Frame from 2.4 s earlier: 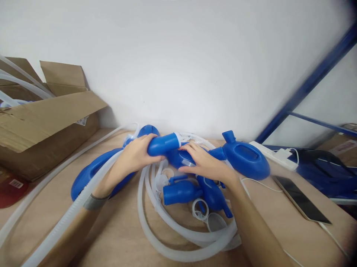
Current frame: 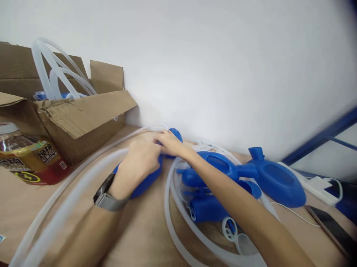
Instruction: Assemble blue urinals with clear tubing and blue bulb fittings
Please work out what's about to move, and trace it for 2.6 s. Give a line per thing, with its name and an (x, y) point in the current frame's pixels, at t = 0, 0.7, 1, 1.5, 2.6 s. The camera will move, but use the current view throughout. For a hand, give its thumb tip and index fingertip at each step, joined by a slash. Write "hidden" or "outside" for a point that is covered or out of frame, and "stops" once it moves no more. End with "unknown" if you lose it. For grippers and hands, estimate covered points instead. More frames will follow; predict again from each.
blue urinal bottle: (142, 177) (144, 175) (144, 175) (138, 172) (135, 174)
clear corrugated tube with cap: (61, 200) (65, 162) (51, 119) (51, 114) (38, 134)
left hand: (159, 159)/(160, 152) (156, 166)/(157, 152) (153, 168)/(153, 154) (147, 165)/(147, 151) (145, 167)/(148, 151)
right hand: (157, 146)/(155, 147) (161, 123)/(163, 129) (159, 118)/(164, 124) (152, 137)/(159, 141) (159, 111)/(166, 124)

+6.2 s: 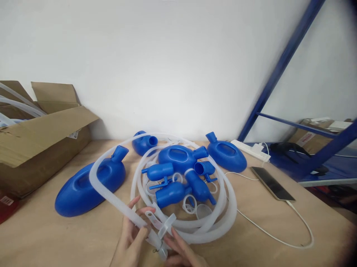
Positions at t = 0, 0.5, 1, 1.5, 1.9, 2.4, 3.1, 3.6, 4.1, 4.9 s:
blue urinal bottle: (90, 185) (90, 185) (90, 185) (90, 185) (90, 185) (90, 185) (90, 185) (90, 185) (104, 181) (102, 173)
clear corrugated tube with cap: (93, 172) (91, 174) (103, 171) (170, 132) (153, 154) (149, 156) (140, 161) (136, 166) (129, 189) (129, 189)
left hand: (148, 213)/(138, 194) (148, 219)/(148, 204) (125, 189)/(114, 183) (152, 174)/(144, 163) (140, 187)/(131, 175) (139, 217)/(143, 193) (143, 216)/(143, 208) (122, 188)/(120, 181) (120, 157)/(107, 160) (116, 158)/(109, 157)

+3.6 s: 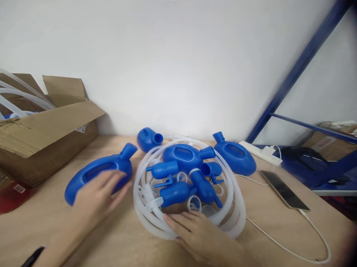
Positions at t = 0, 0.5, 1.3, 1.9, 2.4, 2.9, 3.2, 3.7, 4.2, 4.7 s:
blue urinal bottle: (99, 174) (110, 176) (107, 169) (145, 159) (146, 160) (148, 157) (147, 157) (148, 152) (148, 151) (155, 156)
clear corrugated tube with cap: (142, 165) (134, 188) stops
white plastic ring: (182, 177) (182, 177) (180, 178) (187, 150) (194, 149) (184, 151) (183, 150) (188, 158) (190, 159) (192, 157)
left hand: (127, 185)/(125, 178) (125, 154)/(113, 156) (122, 154)/(115, 153) (151, 166)/(142, 157) (156, 169)/(146, 158) (158, 166)/(146, 155) (159, 168)/(147, 157) (160, 169)/(150, 159) (161, 166)/(151, 158) (161, 168)/(154, 155)
right hand: (177, 238)/(162, 217) (182, 216)/(178, 208) (185, 176)/(183, 177) (184, 144)/(180, 133) (185, 142)/(191, 144) (189, 153)/(180, 136) (183, 157)/(180, 131) (171, 169)/(178, 136) (176, 160)/(180, 135) (186, 174)/(192, 127)

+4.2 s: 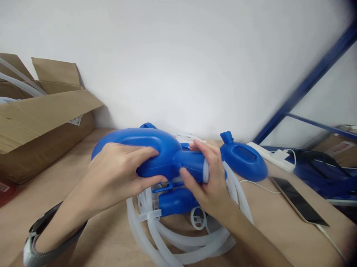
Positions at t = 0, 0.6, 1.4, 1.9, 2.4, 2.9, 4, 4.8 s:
blue urinal bottle: (150, 157) (158, 163) (151, 157) (142, 159) (85, 169) (100, 169) stops
blue bulb fitting with handle: (176, 202) (176, 202) (176, 202) (176, 202) (175, 203) (194, 188) (214, 171) (195, 167)
white plastic ring: (206, 171) (208, 167) (231, 193) (198, 162) (126, 137) (132, 141) stops
left hand: (165, 174)/(152, 162) (166, 178)/(156, 158) (180, 185)/(165, 191) (152, 173)/(139, 159) (106, 149)/(98, 149) (115, 150)/(108, 151) (177, 199)/(181, 201) (170, 158)/(170, 159)
right hand: (184, 167)/(193, 137) (200, 192)/(213, 127) (224, 153)/(191, 150) (221, 149)/(201, 139) (183, 221)/(167, 194) (198, 206)/(181, 176) (213, 185)/(202, 158) (195, 180)/(183, 151)

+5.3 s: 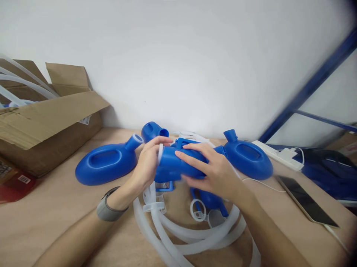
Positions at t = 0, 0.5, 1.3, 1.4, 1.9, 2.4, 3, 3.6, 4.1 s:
blue bulb fitting with handle: (184, 162) (180, 161) (182, 162) (182, 162) (183, 162) (183, 164) (188, 174) (196, 157) (200, 166)
white plastic ring: (160, 154) (154, 155) (157, 155) (157, 155) (156, 152) (158, 155) (164, 178) (170, 144) (178, 163)
left hand: (167, 147)/(170, 141) (157, 139)/(172, 139) (168, 137)/(173, 142) (168, 138)/(173, 142) (167, 136)/(171, 142) (164, 135)/(178, 139) (189, 197)/(193, 139) (174, 144)/(178, 131) (147, 170)/(151, 165)
right hand: (186, 169)/(176, 153) (182, 169)/(168, 161) (186, 167)/(168, 164) (186, 167)/(169, 164) (186, 166)/(171, 162) (180, 171)/(171, 165) (182, 190)/(175, 159) (188, 164)/(181, 152) (196, 174)/(190, 150)

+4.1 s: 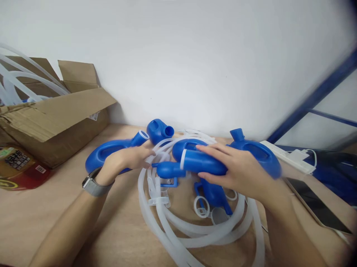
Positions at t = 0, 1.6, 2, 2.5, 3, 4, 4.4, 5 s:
blue urinal bottle: (112, 154) (112, 154) (112, 154) (112, 154) (108, 154) (102, 155) (101, 154) (106, 157)
clear corrugated tube with cap: (142, 179) (153, 153) (212, 114) (172, 55) (163, 93) (157, 91) (148, 92) (132, 111)
blue bulb fitting with handle: (205, 163) (183, 192) stops
white plastic ring: (184, 159) hidden (165, 196) stops
left hand: (152, 165)/(156, 161) (169, 194)/(182, 214) (150, 126)/(154, 134) (137, 125)/(136, 124) unknown

